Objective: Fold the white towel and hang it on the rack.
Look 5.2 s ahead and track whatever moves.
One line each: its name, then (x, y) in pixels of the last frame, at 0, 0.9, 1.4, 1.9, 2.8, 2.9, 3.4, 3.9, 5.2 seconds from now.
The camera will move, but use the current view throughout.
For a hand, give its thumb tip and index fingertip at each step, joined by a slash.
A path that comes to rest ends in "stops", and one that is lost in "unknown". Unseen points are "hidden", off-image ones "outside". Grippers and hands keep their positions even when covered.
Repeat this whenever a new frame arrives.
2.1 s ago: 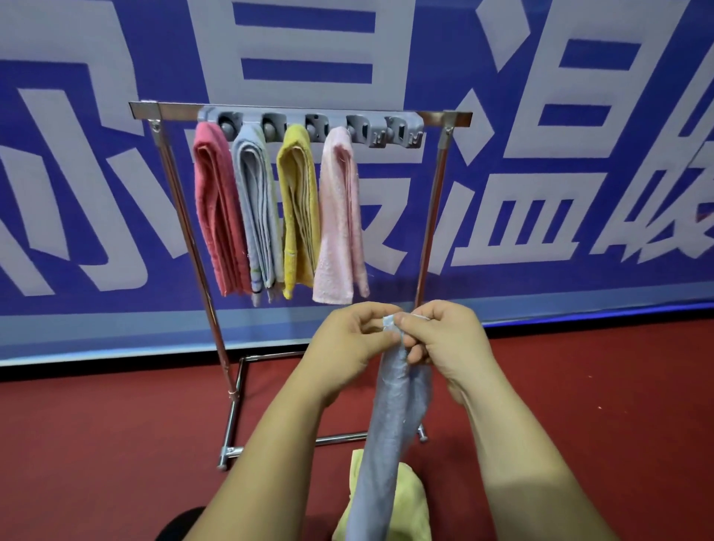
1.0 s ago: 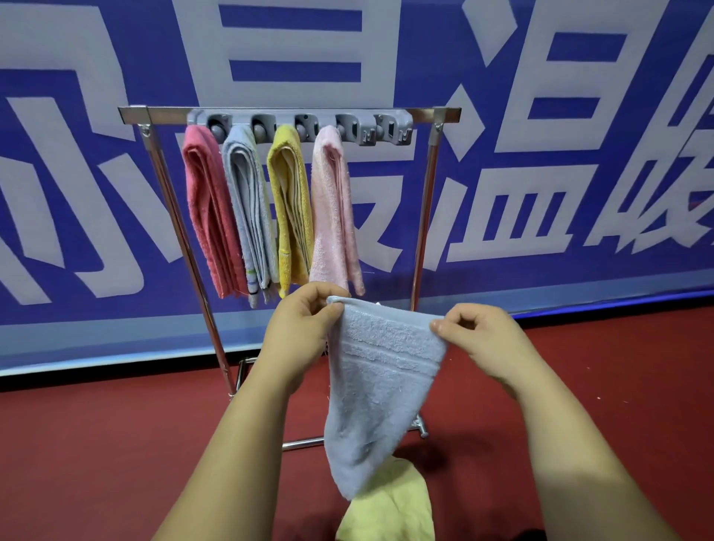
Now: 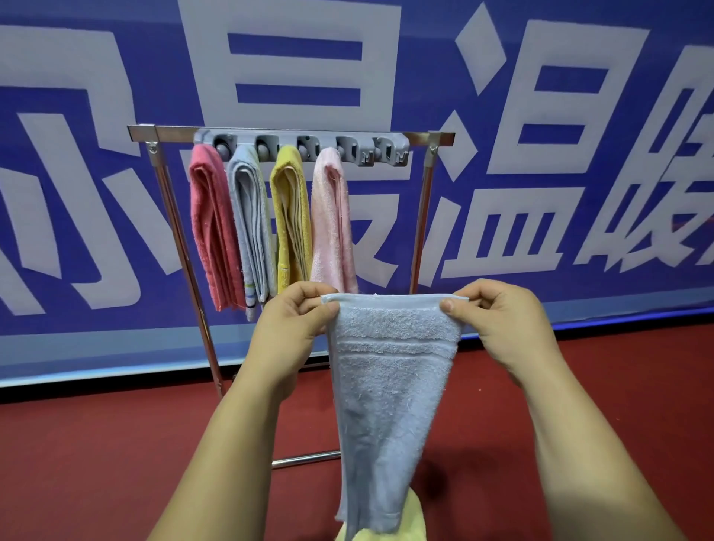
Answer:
pale bluish-white towel: (386, 402) (403, 410) (395, 410) (386, 418) (394, 444) (391, 442) (395, 440) (402, 443) (404, 438)
left hand: (335, 307)/(336, 297) (339, 309)/(342, 304) (365, 323)/(366, 315) (388, 327)/(395, 325) (389, 348)/(396, 348) (387, 350)/(393, 352) (390, 352)/(398, 347) (384, 353)/(389, 349) (394, 352)/(399, 338)
right hand: (441, 302)/(451, 309) (446, 300)/(448, 304) (449, 316)/(446, 311) (425, 378)/(416, 347) (390, 369)/(408, 369) (407, 362)/(418, 374) (434, 363)/(436, 363) (427, 360)/(428, 352) (427, 351)/(414, 342)

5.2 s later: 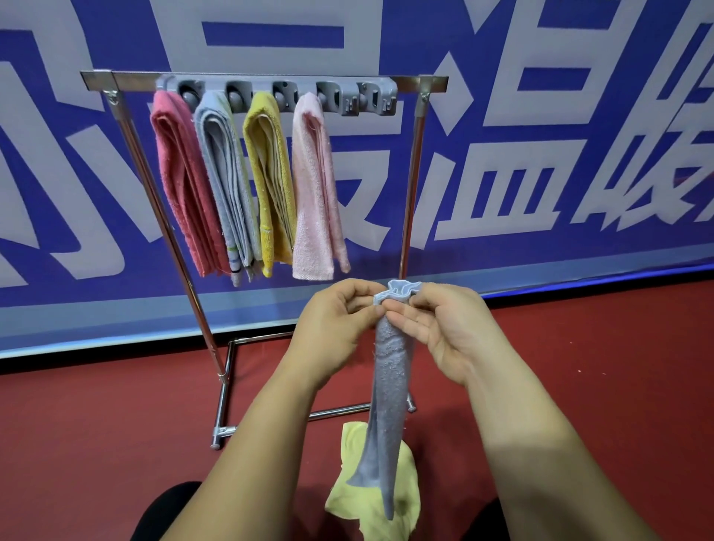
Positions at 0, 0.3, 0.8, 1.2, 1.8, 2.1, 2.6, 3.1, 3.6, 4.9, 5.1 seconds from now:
pale bluish-white towel: (388, 396) (391, 390) (384, 394) (367, 401) (354, 401) (369, 382) (367, 382) (367, 372) (375, 340) (406, 335) (394, 398)
left hand: (379, 312)/(384, 296) (377, 309)/(384, 293) (372, 308)/(385, 298) (357, 312)/(368, 299) (347, 310)/(359, 302) (347, 292)/(356, 282) (344, 270)/(353, 260) (348, 239)/(351, 223) (377, 249)/(372, 239) (391, 294)/(397, 299) (378, 355)/(385, 351)
right hand: (412, 309)/(399, 300) (411, 294)/(399, 289) (410, 315)/(390, 290) (401, 321)/(388, 278) (392, 317)/(386, 292) (390, 297)/(382, 272) (395, 270)/(389, 247) (392, 236)/(382, 227) (398, 176)/(391, 169) (431, 228)/(417, 271) (413, 358)/(421, 380)

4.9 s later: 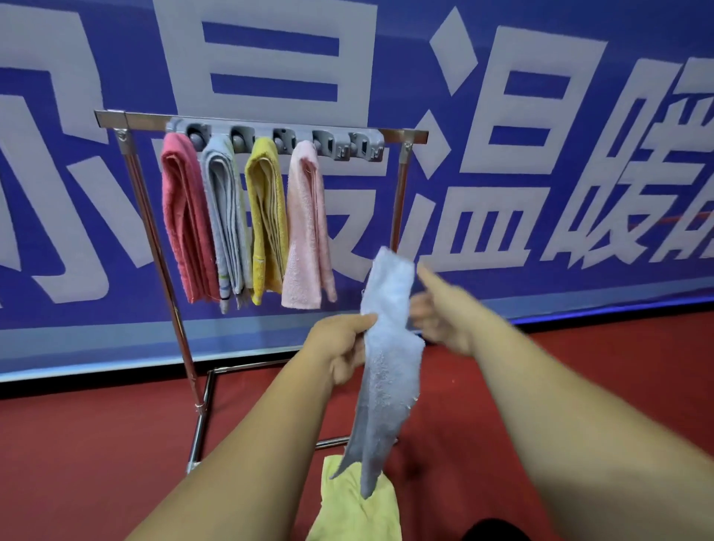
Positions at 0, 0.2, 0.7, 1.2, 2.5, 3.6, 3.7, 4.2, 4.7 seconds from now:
pale bluish-white towel: (390, 363) (378, 425) (367, 414) (376, 369) (379, 337) (380, 370) (372, 382) (359, 362) (379, 367)
left hand: (377, 323)/(382, 328) (363, 382)/(370, 378) (363, 358)/(368, 338) (374, 312)/(370, 284) (374, 302)/(367, 265) (366, 326)/(375, 321) (368, 323)/(373, 317) (366, 322)/(374, 303) (373, 317)/(374, 290)
right hand: (413, 264)/(400, 303) (397, 385)/(404, 407) (362, 378)/(382, 376) (375, 340)/(386, 330) (386, 302)/(379, 314) (384, 302)/(396, 302) (370, 310)/(384, 306) (370, 315)/(378, 301) (390, 305)/(392, 303)

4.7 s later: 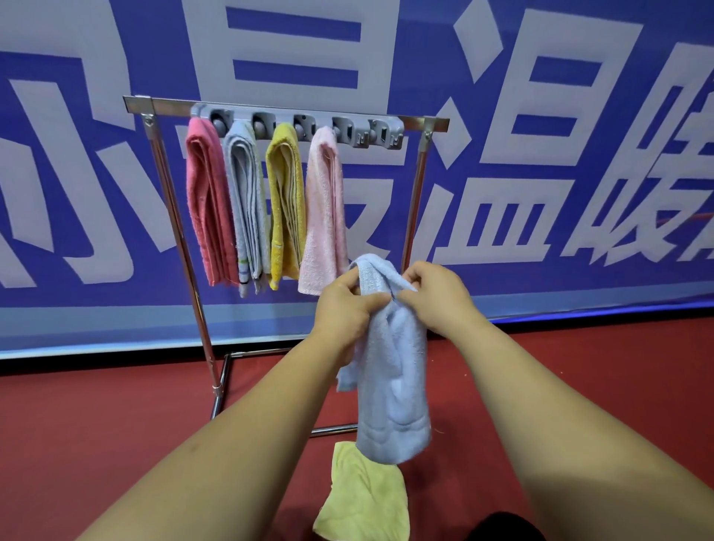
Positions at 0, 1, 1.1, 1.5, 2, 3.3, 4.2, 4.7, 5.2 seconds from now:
pale bluish-white towel: (393, 351) (419, 334) (423, 332) (401, 334) (391, 300) (406, 314) (399, 312) (406, 304) (424, 268)
left hand: (388, 302)/(391, 275) (401, 294)/(396, 261) (403, 294)/(398, 258) (394, 275)/(387, 246) (390, 267)/(381, 235) (402, 284)/(394, 265) (390, 286)/(378, 248) (364, 248)/(382, 257) (349, 249)/(356, 268)
right hand: (406, 292)/(408, 289) (449, 264)/(434, 264) (441, 257)/(427, 256) (410, 286)/(411, 265) (418, 267)/(431, 281) (411, 263)/(423, 264) (420, 273)/(426, 256) (411, 294)/(410, 299) (406, 237)/(413, 246)

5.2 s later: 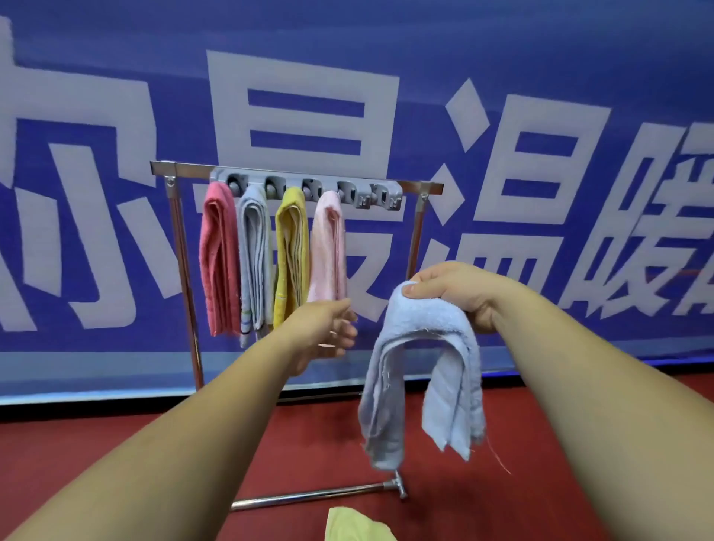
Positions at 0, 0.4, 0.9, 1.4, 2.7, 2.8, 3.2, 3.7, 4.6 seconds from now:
pale bluish-white towel: (422, 326) (453, 279) (460, 281) (433, 252) (367, 223) (365, 222) (376, 247) (366, 240) (364, 257)
left hand: (350, 304)/(357, 323) (421, 268)/(424, 279) (407, 269)/(413, 287) (390, 267)/(391, 268) (358, 189)/(354, 180) (357, 187)/(357, 182) (371, 232)/(353, 208) (349, 210)/(349, 211) (370, 202)/(370, 193)
right hand: (404, 295)/(411, 304) (438, 251)/(441, 262) (462, 248)/(470, 258) (454, 236)/(452, 242) (376, 190)/(379, 188) (380, 189)/(377, 184) (366, 225)/(370, 207) (383, 209)/(371, 198) (385, 227)/(384, 205)

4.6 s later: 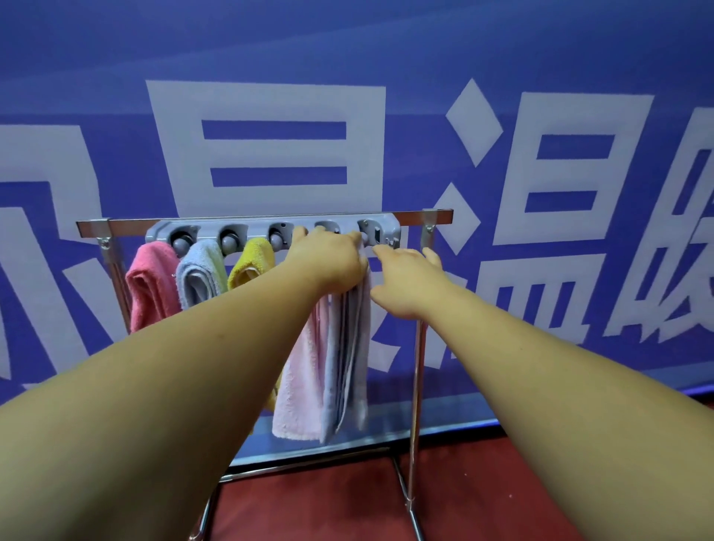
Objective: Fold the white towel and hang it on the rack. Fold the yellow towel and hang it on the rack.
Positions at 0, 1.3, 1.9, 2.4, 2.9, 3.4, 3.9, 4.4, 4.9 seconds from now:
light yellow towel with red and orange stripes: hidden outside outside outside outside (434, 532) outside (469, 491) (449, 475)
left hand: (357, 252)/(358, 238) outside outside outside outside (449, 445)/(416, 435) (498, 478)/(487, 478) (457, 368)/(464, 380) (401, 351)/(411, 346)
right hand: (380, 284)/(377, 252) outside outside outside outside (485, 435)/(472, 440) (524, 419)/(515, 429) (525, 466)/(507, 432) (530, 379)/(520, 397)

